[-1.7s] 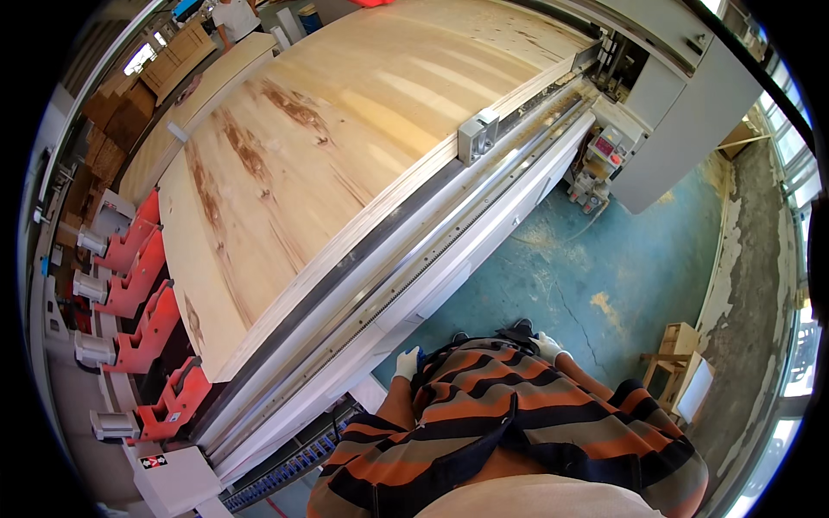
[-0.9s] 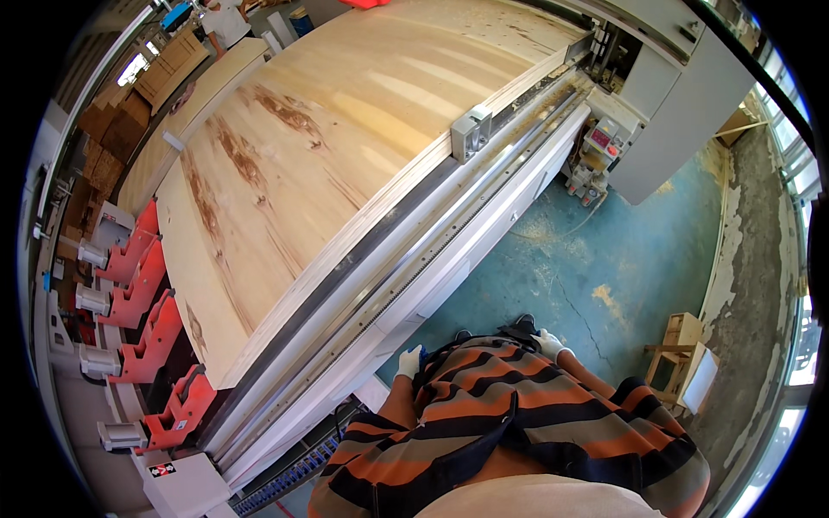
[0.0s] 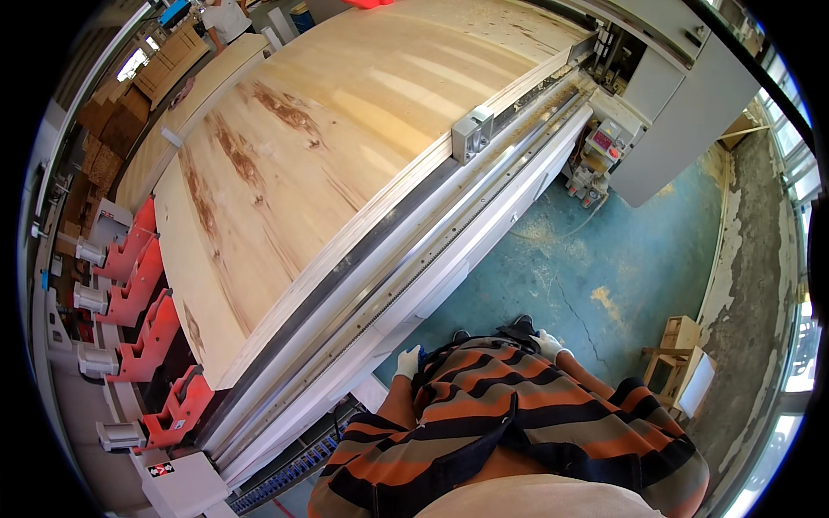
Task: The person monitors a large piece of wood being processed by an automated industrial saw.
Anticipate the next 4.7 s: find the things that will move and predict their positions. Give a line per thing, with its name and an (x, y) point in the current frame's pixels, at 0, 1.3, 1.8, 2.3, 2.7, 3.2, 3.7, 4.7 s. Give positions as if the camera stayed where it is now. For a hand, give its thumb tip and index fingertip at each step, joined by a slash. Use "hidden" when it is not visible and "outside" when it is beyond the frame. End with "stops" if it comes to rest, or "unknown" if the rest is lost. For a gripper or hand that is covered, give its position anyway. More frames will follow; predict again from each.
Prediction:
left hand: (420, 346)/(422, 350) (421, 345)/(423, 349) (419, 345)/(422, 348) (423, 345)/(425, 349) (419, 344)/(423, 348) (423, 347)/(425, 351) (421, 346)/(423, 348) (406, 371)/(408, 373)
right hand: (532, 348)/(528, 339) (534, 345)/(528, 338) (534, 345)/(527, 335) (534, 341)/(530, 339) (534, 344)/(529, 335) (538, 344)/(530, 334) (537, 345)/(530, 338) (521, 373)/(514, 368)

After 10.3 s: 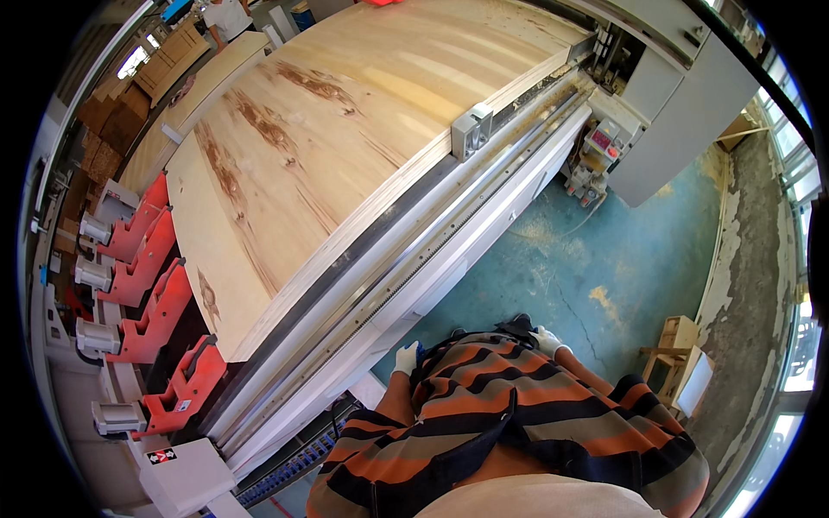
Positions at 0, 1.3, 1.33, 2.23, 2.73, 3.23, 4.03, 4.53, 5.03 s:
left hand: (417, 342)/(420, 346) (416, 331)/(419, 335) (416, 332)/(419, 336) (452, 360)/(450, 362) (490, 360)/(488, 365) (499, 341)/(498, 346) (483, 332)/(482, 335) (482, 329)/(482, 336) (488, 321)/(488, 329)
right hand: (531, 343)/(525, 333) (535, 333)/(526, 324) (535, 333)/(526, 324) (561, 318)/(551, 312) (587, 300)/(577, 294) (593, 299)/(590, 296) (586, 297)/(577, 289) (585, 296)/(577, 292) (586, 288)/(581, 283)

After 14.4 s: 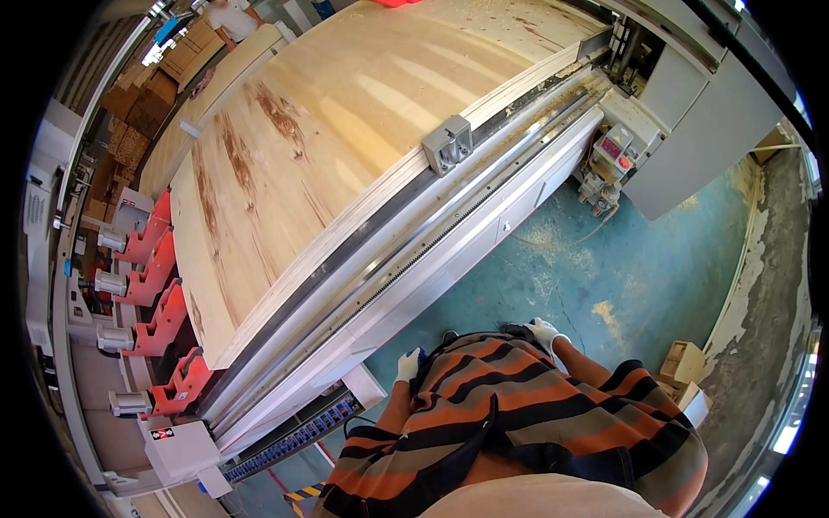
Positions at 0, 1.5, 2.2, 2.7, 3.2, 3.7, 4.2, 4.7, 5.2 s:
left hand: (422, 351)/(423, 356) (422, 355)/(424, 358) (406, 362)/(409, 366) (392, 374)/(394, 377) (410, 368)/(409, 369) (414, 363)/(414, 366) stops
right hand: (531, 332)/(525, 325) (534, 339)/(525, 332) (521, 361)/(515, 354) (511, 364)/(519, 360) (518, 358)/(525, 355) (530, 351)/(524, 341) (532, 352)/(525, 342) (527, 349)/(525, 343) (526, 352)/(520, 343)

